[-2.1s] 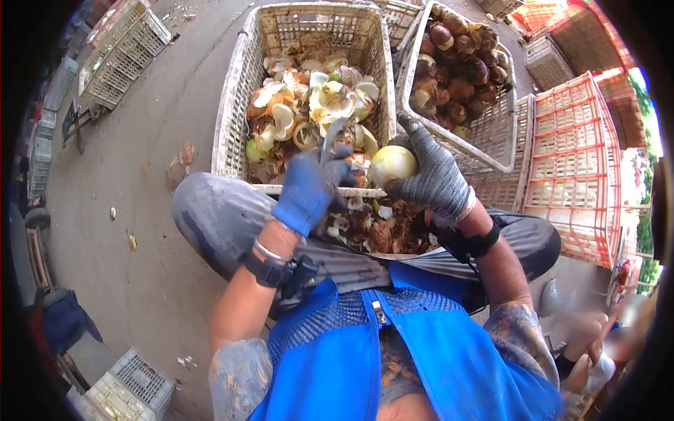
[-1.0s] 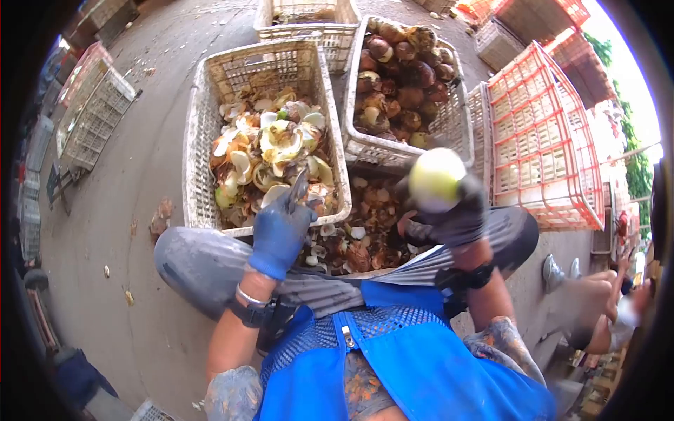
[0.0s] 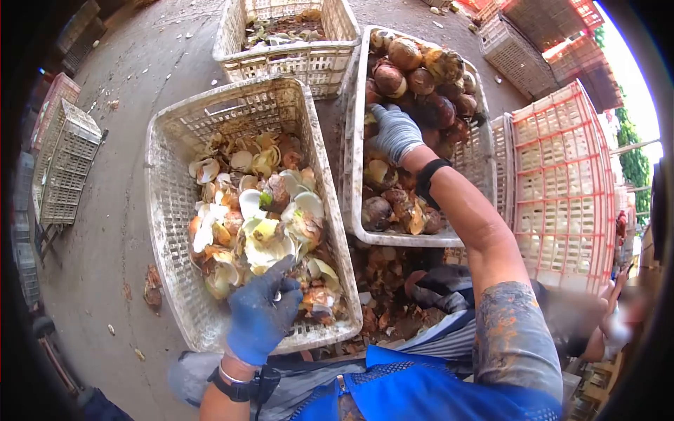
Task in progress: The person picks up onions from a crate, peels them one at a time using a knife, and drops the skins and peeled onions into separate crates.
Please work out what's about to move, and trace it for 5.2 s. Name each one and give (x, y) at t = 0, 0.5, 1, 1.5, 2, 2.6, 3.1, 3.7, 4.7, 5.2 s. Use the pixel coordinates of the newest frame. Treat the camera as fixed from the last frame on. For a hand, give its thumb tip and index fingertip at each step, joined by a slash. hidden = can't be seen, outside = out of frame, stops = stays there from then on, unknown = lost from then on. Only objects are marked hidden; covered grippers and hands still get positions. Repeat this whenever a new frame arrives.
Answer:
curved knife: (289, 274) (283, 270) (302, 369) (368, 405) (363, 378) (357, 367) (352, 372) (346, 377) (338, 316) (325, 354)
large reddish-brown onion: (379, 123) (386, 127) (381, 384) (397, 356) (397, 373) (395, 366) (389, 371) (375, 368) (373, 345) (382, 361)
left hand: (293, 296)/(287, 258) (289, 292)/(287, 260) (345, 399)/(327, 364) (333, 405)/(354, 402) (339, 385)/(355, 369) (341, 359)/(358, 348) (343, 358)/(355, 340) (329, 383)/(336, 366) (340, 340)/(333, 324) (342, 375)/(321, 338)
right hand: (373, 138)/(375, 106) (389, 121)/(388, 114) (425, 416)/(402, 322) (441, 342)/(389, 327) (427, 388)/(406, 332) (435, 368)/(385, 329) (410, 382)/(383, 333) (400, 361)/(363, 345) (402, 332)/(360, 325) (419, 360)/(372, 328)

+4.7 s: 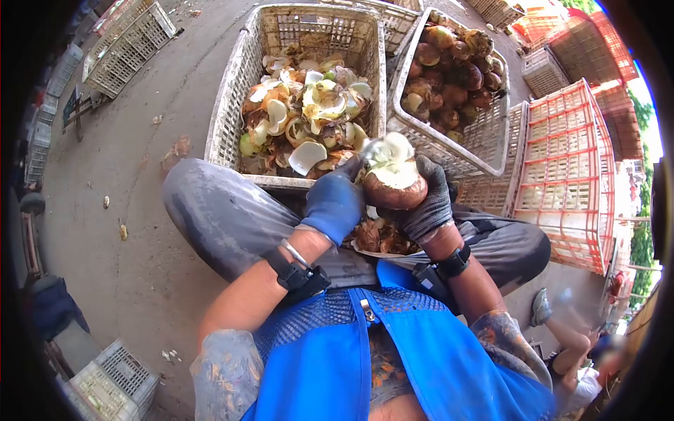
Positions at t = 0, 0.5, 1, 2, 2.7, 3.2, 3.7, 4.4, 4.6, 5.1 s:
curved knife: (364, 160) (349, 171) (353, 160) (367, 187) (346, 161) (360, 158) (359, 177) (346, 133) (348, 141) (319, 133)
large reddish-brown onion: (394, 181) (406, 174) (404, 179) (410, 192) (406, 186) (414, 170) (450, 152) (404, 163) (394, 162) (399, 175)
left hand: (359, 186)/(356, 173) (357, 202)/(350, 155) (355, 173)/(354, 165) (356, 173)/(377, 144) (371, 189)/(365, 137) (377, 185)/(369, 153) (365, 184)/(365, 163) (347, 150)/(344, 124) (345, 162)/(353, 134) (337, 163)/(337, 159)
right hand: (424, 160)/(386, 158) (442, 164)/(401, 139) (452, 167)/(401, 155) (445, 161)/(393, 160) (442, 179)/(404, 144) (432, 164)/(412, 134) (482, 144)/(448, 125) (432, 147)/(400, 141) (426, 148)/(394, 142) (386, 187)/(395, 160)

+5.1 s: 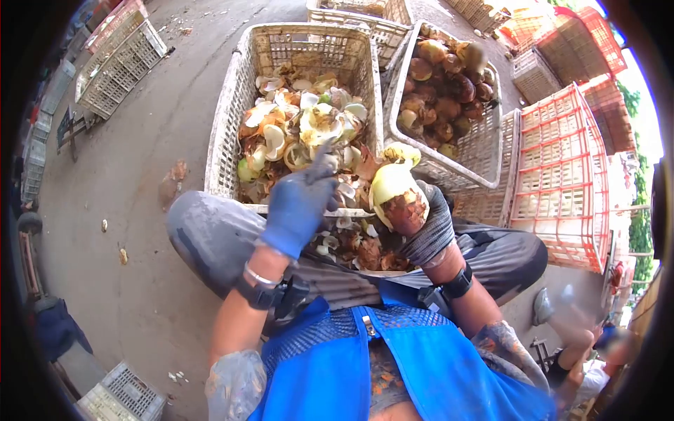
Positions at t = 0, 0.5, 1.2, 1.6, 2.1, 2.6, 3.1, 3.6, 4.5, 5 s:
curved knife: (319, 161) (354, 201) (349, 197) (318, 158) (374, 209) (360, 200) (361, 179) (361, 157) (365, 198) (336, 161)
large reddish-brown onion: (399, 199) (386, 206) (403, 224) (395, 198) (410, 215) (396, 199) (401, 195) (395, 183) (393, 207) (375, 167)
left hand: (339, 191)/(337, 186) (331, 214)/(346, 185) (347, 230)/(363, 207) (352, 183)/(361, 179) (348, 210)/(370, 181) (352, 200)/(361, 177) (318, 160)/(322, 142) (369, 175)/(365, 144) (342, 187)/(367, 167) (349, 184)/(345, 153)
right hand: (388, 212)/(394, 183) (406, 195)/(386, 170) (426, 213)/(388, 190) (418, 183)/(388, 159) (438, 205)/(399, 171) (435, 191)/(403, 160) (429, 195)/(391, 166) (418, 185)/(390, 155) (409, 209)/(387, 162) (393, 181)/(393, 151)

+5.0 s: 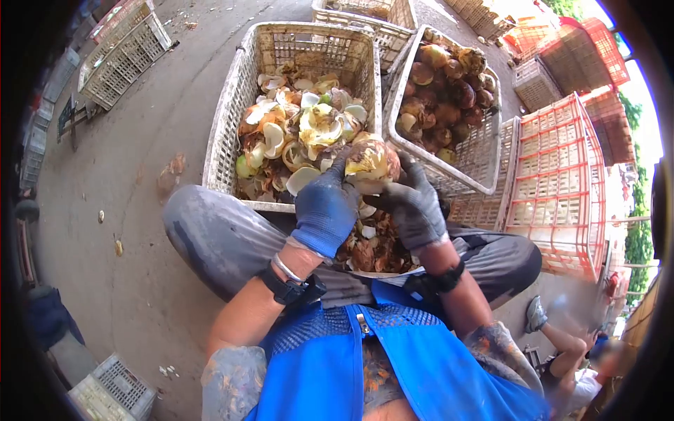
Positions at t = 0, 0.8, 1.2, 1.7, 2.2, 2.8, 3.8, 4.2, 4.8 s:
curved knife: (334, 161) (288, 102) (320, 157) (348, 160) (347, 140) (309, 185) (340, 125) (342, 108) (407, 184)
large reddish-brown onion: (372, 168) (372, 180) (368, 177) (398, 185) (403, 204) (594, 182) hidden hidden hidden
golden-brown sprouted onion: (471, 60) (471, 60) (471, 60) (471, 60) (471, 60) (471, 60) (466, 53) (453, 91) (433, 188)
left hand: (345, 184)/(343, 154) (314, 128)/(322, 131) (340, 167)/(347, 162) (376, 192)/(355, 148) (385, 174)/(380, 166) (308, 203)/(303, 185) (338, 147)/(342, 129) (356, 132)/(350, 109) (383, 217)/(399, 176)
right hand: (389, 183)/(391, 153) (369, 199)/(377, 164) (369, 197)/(376, 141) (429, 186)/(394, 163) (436, 209)/(398, 171) (574, 204)/(547, 165) (460, 60)/(475, 49) (468, 86)/(457, 73) (454, 204)/(429, 159)

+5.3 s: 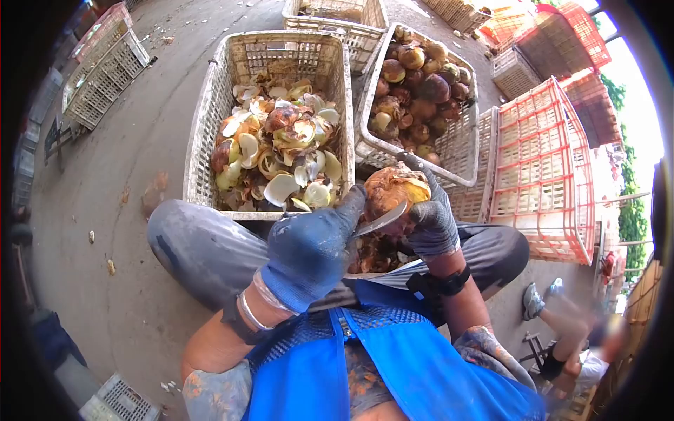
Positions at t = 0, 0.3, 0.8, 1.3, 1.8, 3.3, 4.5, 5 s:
curved knife: (377, 223) (364, 224) (347, 227) (341, 225) hidden (359, 206) (306, 189) (345, 208)
golden-brown sprouted onion: (395, 198) (391, 203) (387, 239) (374, 217) (343, 201) (390, 204) (350, 196) (371, 198)
left hand: (343, 233)/(360, 191) (330, 228)/(348, 188) (343, 208)/(365, 182) (338, 229)/(348, 191) (303, 201)/(305, 161) (322, 217)/(343, 191) (325, 221)/(322, 176) (321, 227)/(332, 204)
right hand: (408, 212)/(399, 159) (402, 215)/(397, 168) (409, 202)/(368, 208) (389, 228)/(372, 186) (359, 195)/(341, 167) (421, 198)/(390, 167) (362, 203)/(354, 166) (396, 178)/(380, 171)

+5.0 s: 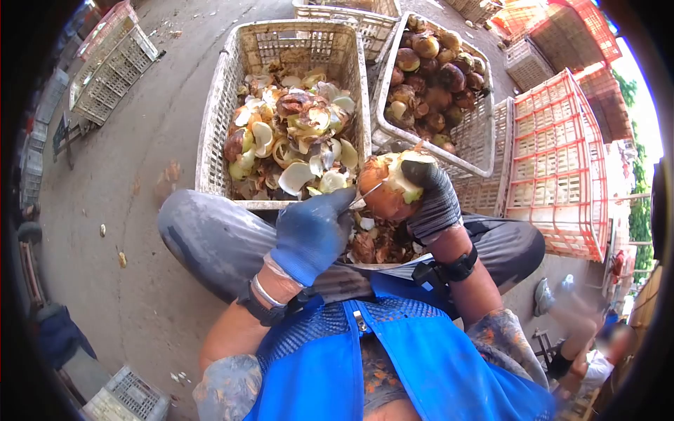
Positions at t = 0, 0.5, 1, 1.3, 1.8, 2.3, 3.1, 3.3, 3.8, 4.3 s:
curved knife: (363, 196) (335, 163) (341, 177) (374, 196) (362, 191) (367, 192) (375, 193) (346, 209) (342, 173) (369, 193)
golden-brown sprouted onion: (390, 186) (390, 192) (403, 190) (411, 198) (397, 201) (380, 209) (404, 197) (425, 187) (382, 205) (400, 195)
left hand: (339, 215)/(350, 192) (338, 183)/(338, 158) (368, 202)/(370, 182) (360, 202)/(369, 180) (346, 209)/(356, 190) (371, 191)/(365, 169) (362, 209)/(369, 188) (342, 215)/(352, 194) (356, 188)/(358, 174) (348, 197)/(355, 177)
right hand: (415, 166)/(399, 158) (423, 165)/(394, 159) (428, 164)/(407, 158) (443, 179)/(417, 169) (426, 185)/(408, 173) (387, 195)/(374, 183) (428, 179)/(394, 147) (437, 200)/(434, 136) (394, 178)/(375, 144) (434, 169)/(389, 158)

